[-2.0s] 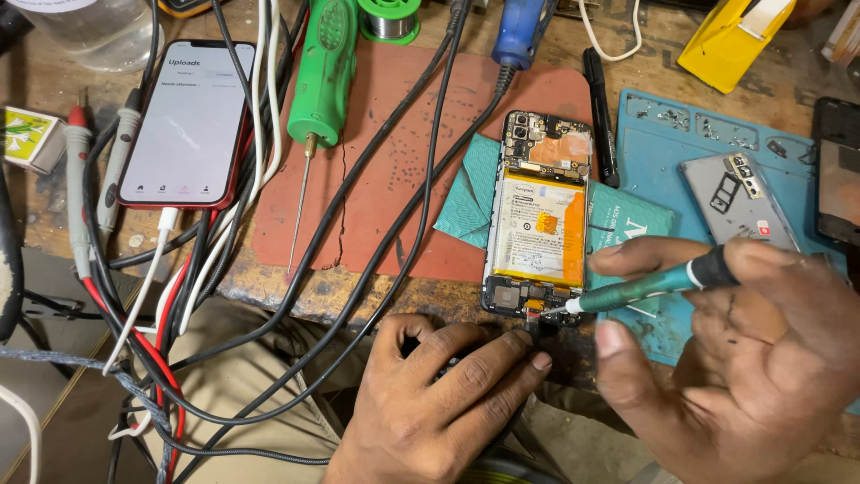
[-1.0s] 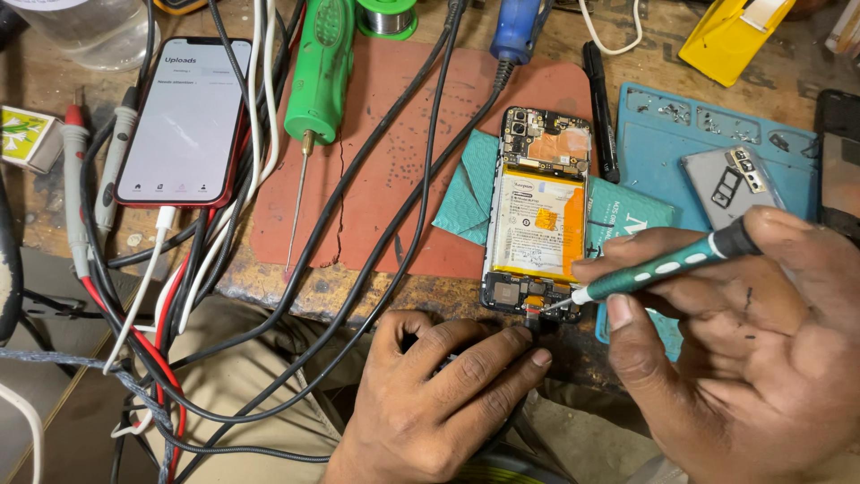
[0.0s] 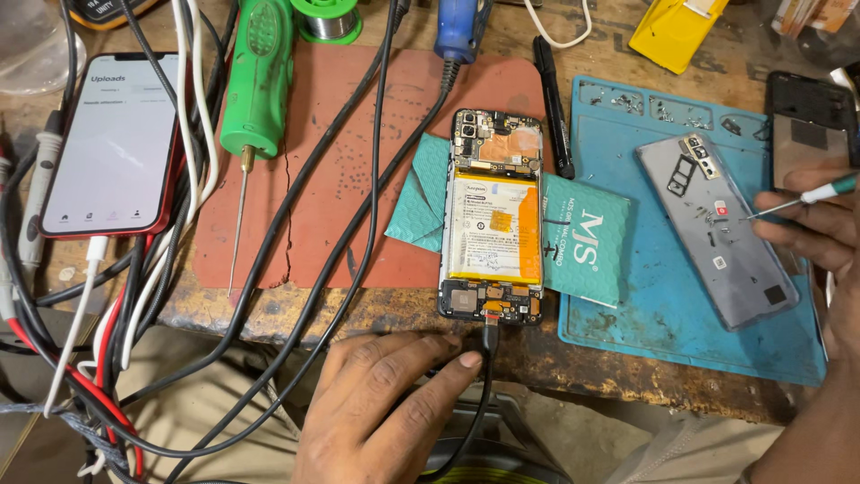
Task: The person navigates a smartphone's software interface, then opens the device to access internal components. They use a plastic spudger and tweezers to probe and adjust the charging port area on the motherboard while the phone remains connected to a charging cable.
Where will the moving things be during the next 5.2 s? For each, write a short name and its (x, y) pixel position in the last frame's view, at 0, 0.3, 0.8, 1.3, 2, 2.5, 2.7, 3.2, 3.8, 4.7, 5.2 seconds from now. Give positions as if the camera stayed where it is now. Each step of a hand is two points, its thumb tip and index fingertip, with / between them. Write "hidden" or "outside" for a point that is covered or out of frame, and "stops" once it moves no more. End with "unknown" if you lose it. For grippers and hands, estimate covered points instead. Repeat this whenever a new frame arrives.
green precision screwdriver: (830, 190) (832, 195) (840, 202) (599, 416) (593, 416) (600, 413) (596, 416) (586, 412) (580, 417) (602, 410) (599, 411)
black charging cable: (489, 352) (489, 352) (489, 352) (489, 352) (504, 357) (508, 358) (506, 358) (502, 356) stops
left hand: (452, 387)/(465, 351) (466, 396)/(444, 373) (440, 353)/(433, 325) (468, 337)/(473, 259) (471, 343)/(486, 268) (470, 343)/(487, 269) (472, 342)/(488, 270) (475, 342)/(499, 270) (460, 345)/(482, 301) stops
right hand: outside/(810, 192) outside/(804, 191) outside/(792, 206) (532, 401)/(540, 389) (516, 403)/(516, 386) (518, 401)/(522, 395) (515, 401)/(520, 391) (508, 399)/(513, 387) (509, 404)/(511, 385) (514, 391)/(519, 384) (514, 393)/(522, 387)

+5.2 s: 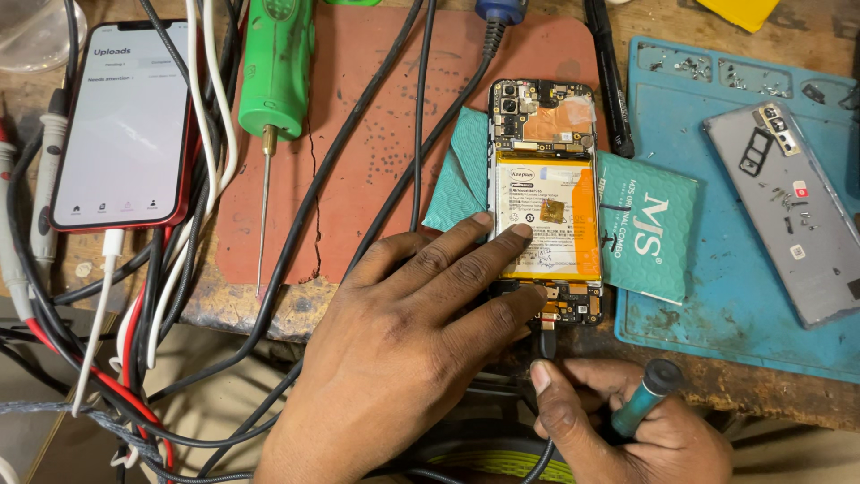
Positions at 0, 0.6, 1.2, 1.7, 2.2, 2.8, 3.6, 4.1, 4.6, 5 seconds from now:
green precision screwdriver: (638, 405) (640, 411) (635, 423) (641, 425) (647, 425) (661, 423) (639, 426) (649, 431) stops
right hand: (546, 384)/(553, 377) (547, 400)/(552, 385) (546, 408)/(548, 389) (549, 402)/(554, 387) (554, 399)/(563, 391) (573, 405)/(571, 383) (550, 400)/(547, 387) (557, 396)/(574, 366) (565, 399)/(571, 376) (562, 404)/(575, 359)

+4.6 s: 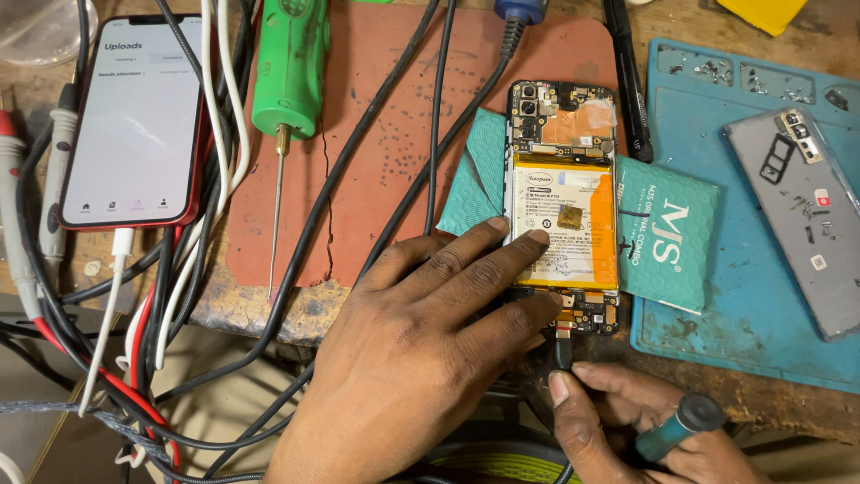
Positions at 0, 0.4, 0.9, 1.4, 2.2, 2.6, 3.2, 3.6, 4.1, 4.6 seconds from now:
green precision screwdriver: (666, 434) (661, 435) (658, 437) (652, 437) (644, 441) (649, 441) (708, 428) (755, 417) (722, 426) (712, 421)
left hand: (510, 343)/(538, 308) (517, 343)/(541, 306) (521, 343)/(541, 305) (521, 360)/(554, 327) (519, 353)/(550, 324) (518, 346)/(542, 322) (505, 339)/(527, 320) (528, 357)/(540, 331) (559, 350)/(524, 338) (562, 343)/(519, 322)
right hand: (571, 403)/(578, 381) (568, 408)/(582, 363) (568, 407)/(579, 363) (561, 405)/(578, 362) (546, 412)/(536, 392) (544, 411)/(542, 388) (669, 394)/(696, 396) (696, 390)/(710, 352) (728, 444)/(662, 369) (652, 435)/(638, 364)

